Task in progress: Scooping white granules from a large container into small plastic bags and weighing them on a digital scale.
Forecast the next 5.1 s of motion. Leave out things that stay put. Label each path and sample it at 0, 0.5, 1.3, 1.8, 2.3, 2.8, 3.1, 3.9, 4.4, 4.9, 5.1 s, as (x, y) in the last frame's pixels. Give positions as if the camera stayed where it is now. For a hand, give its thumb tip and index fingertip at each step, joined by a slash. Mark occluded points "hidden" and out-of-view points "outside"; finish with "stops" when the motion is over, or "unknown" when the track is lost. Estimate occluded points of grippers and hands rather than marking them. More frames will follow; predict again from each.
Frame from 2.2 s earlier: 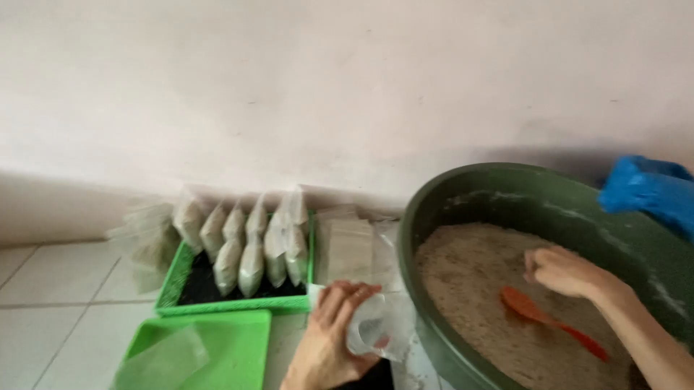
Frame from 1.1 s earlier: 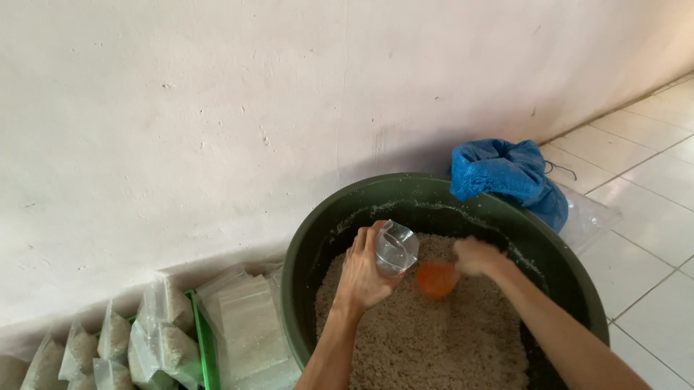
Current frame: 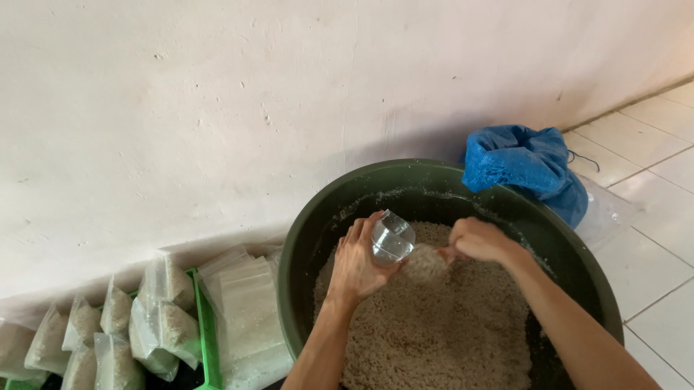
orange plastic scoop: (445, 255) (445, 219) (464, 222) (410, 280) (435, 258) (458, 215) (456, 210) (426, 202) (476, 236) (446, 282) (438, 288)
clear plastic zip bag: (391, 241) (395, 242) (382, 232) (371, 225) (371, 229) (390, 236) (395, 235) (392, 236) (393, 240) (392, 237) (385, 237)
left hand: (405, 263)/(383, 214) (414, 263)/(377, 211) (409, 248)/(367, 200) (385, 243)/(357, 197) (386, 247)/(355, 203) (413, 259)/(373, 200) (413, 258)/(371, 204) (403, 256)/(369, 214) (412, 253)/(381, 209) (404, 252)/(377, 210) (399, 248)/(368, 210)
right hand: (465, 251)/(466, 260) (449, 219)/(459, 227) (472, 233)/(477, 226) (415, 282)/(421, 284) (449, 252)/(449, 263) (462, 210)/(469, 210) (463, 203)/(474, 198) (436, 200)/(445, 201) (484, 232)/(490, 245) (439, 280)/(446, 282) (440, 291)/(442, 294)

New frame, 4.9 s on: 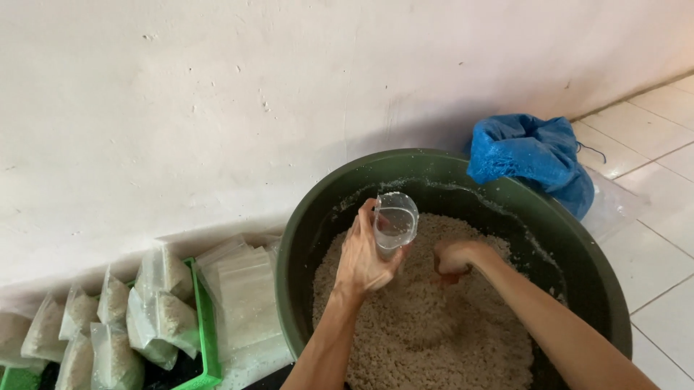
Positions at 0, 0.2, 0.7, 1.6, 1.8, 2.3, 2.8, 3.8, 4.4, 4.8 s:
orange plastic scoop: (449, 277) (441, 283) (464, 260) (456, 201) (451, 206) (456, 196) (442, 238) (464, 247) (459, 192) (416, 208)
clear plastic zip bag: (395, 231) (387, 231) (386, 226) (405, 252) (406, 253) (404, 251) (401, 252) (386, 237) stops
left hand: (406, 246)/(379, 203) (401, 243)/(369, 203) (395, 243)/(365, 204) (422, 264)/(395, 230) (421, 262)/(389, 229) (421, 263)/(390, 227) (412, 256)/(387, 227) (395, 247)/(367, 213) (404, 250)/(367, 209) (402, 254)/(372, 218)
right hand: (441, 274)/(449, 276) (442, 286)/(445, 288) (474, 264)/(476, 264) (471, 203)/(461, 206) (464, 208)/(457, 213) (469, 203)/(479, 211) (450, 243)/(455, 247) (474, 244)/(478, 251) (465, 187)/(484, 195) (399, 182)/(405, 184)

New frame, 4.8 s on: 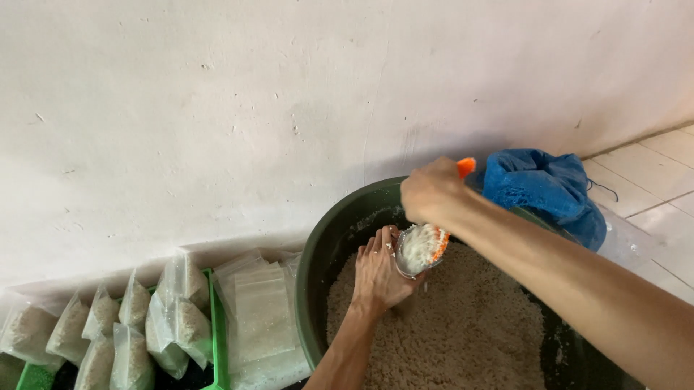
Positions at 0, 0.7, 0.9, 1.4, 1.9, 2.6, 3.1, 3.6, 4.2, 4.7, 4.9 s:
orange plastic scoop: (440, 230) (491, 249) (503, 313) (516, 356) (507, 242) (490, 238) (471, 316) stops
clear plastic zip bag: (413, 260) (413, 254) (414, 257) (413, 257) (416, 256) (417, 258) (416, 269) (416, 270) (437, 243) (438, 234) (426, 231)
left hand: (424, 274)/(396, 238) (423, 272)/(395, 238) (423, 270)/(394, 237) (420, 269)/(392, 235) (422, 273)/(400, 240) (406, 279)/(395, 247) (423, 284)/(403, 250) (422, 280)/(403, 244) (439, 315)/(420, 236) (435, 299)/(411, 227) (432, 289)/(401, 221)
right hand: (423, 205)/(429, 207) (506, 253)/(505, 260) (510, 300)/(512, 305) (531, 342)/(538, 339) (519, 233)/(521, 248) (491, 210)/(491, 224) (431, 327)/(418, 263) (425, 333)/(407, 273) (422, 277)/(428, 237) (418, 257)/(434, 232) (399, 268)/(411, 240)

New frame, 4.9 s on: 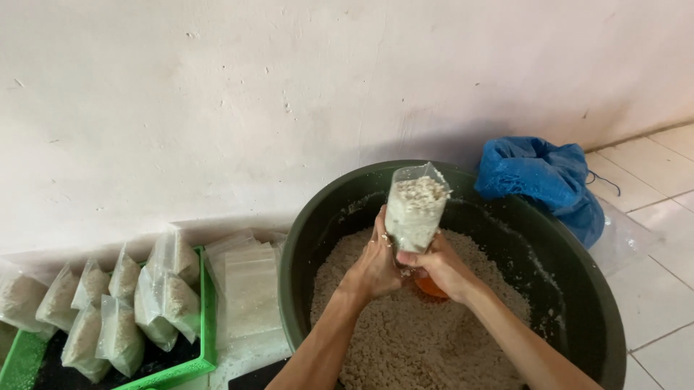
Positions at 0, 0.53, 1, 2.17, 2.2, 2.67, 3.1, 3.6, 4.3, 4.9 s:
clear plastic zip bag: (415, 213) (434, 217) (432, 218) (434, 225) (431, 224) (371, 266) (412, 223) (372, 262) (371, 263) (417, 217)
left hand: (418, 270)/(391, 203) (421, 268)/(404, 211) (426, 272)/(410, 214) (360, 256)/(369, 235) (357, 251)/(367, 231) (342, 245)/(345, 237) (340, 232)/(343, 223) (338, 230)/(338, 228) (336, 228)/(337, 227) (426, 280)/(400, 229)
right hand: (386, 249)/(401, 222) (406, 246)/(436, 205) (407, 255)/(428, 207) (404, 241)/(441, 202) (401, 243)/(438, 202) (352, 301)/(367, 249) (377, 240)/(416, 199) (353, 293)/(369, 246) (366, 308)/(368, 257) (396, 237)/(408, 213)

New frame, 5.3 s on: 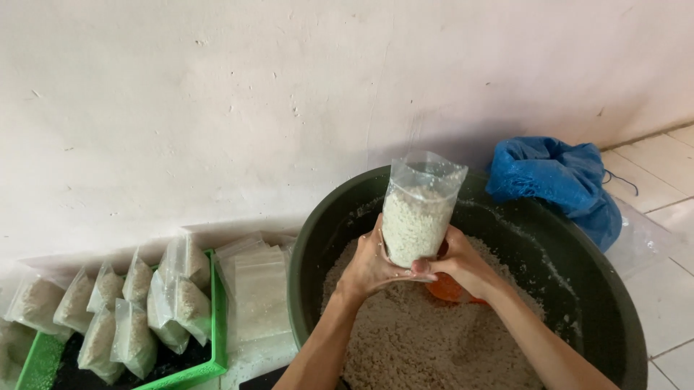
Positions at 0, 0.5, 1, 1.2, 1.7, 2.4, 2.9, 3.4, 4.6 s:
clear plastic zip bag: (420, 213) (422, 221) (415, 242) (359, 276) (215, 386) outside outside outside outside
left hand: (437, 266)/(407, 215) (394, 240)/(386, 222) (380, 265)/(385, 268) (313, 312)/(312, 294) outside outside outside outside outside
right hand: (408, 266)/(412, 236) (408, 266)/(417, 217) (393, 298)/(410, 235) (321, 352)/(357, 277) outside outside outside outside outside

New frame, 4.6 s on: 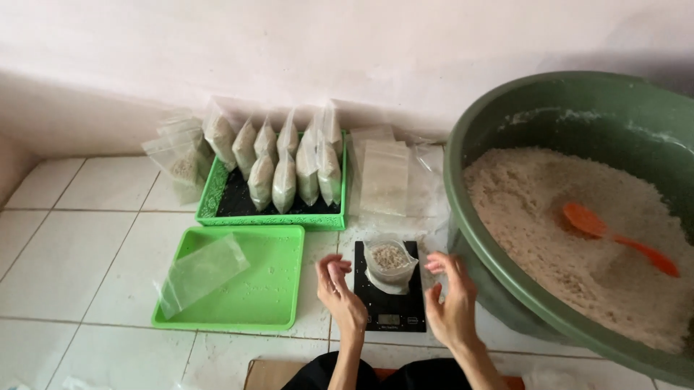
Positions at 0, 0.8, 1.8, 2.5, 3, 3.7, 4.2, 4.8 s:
left hand: (333, 265)/(345, 258) (559, 197)/(574, 170) (625, 110)/(615, 97) (627, 143)/(575, 144) (598, 185)/(581, 141) (372, 292)/(381, 234) (378, 285)/(379, 252) (378, 282)/(379, 267)
right hand: (437, 292)/(428, 257) (594, 158)/(581, 128) outside/(670, 93) outside outside/(678, 112) (394, 292)/(420, 243) (393, 286)/(398, 254) (389, 283)/(391, 267)

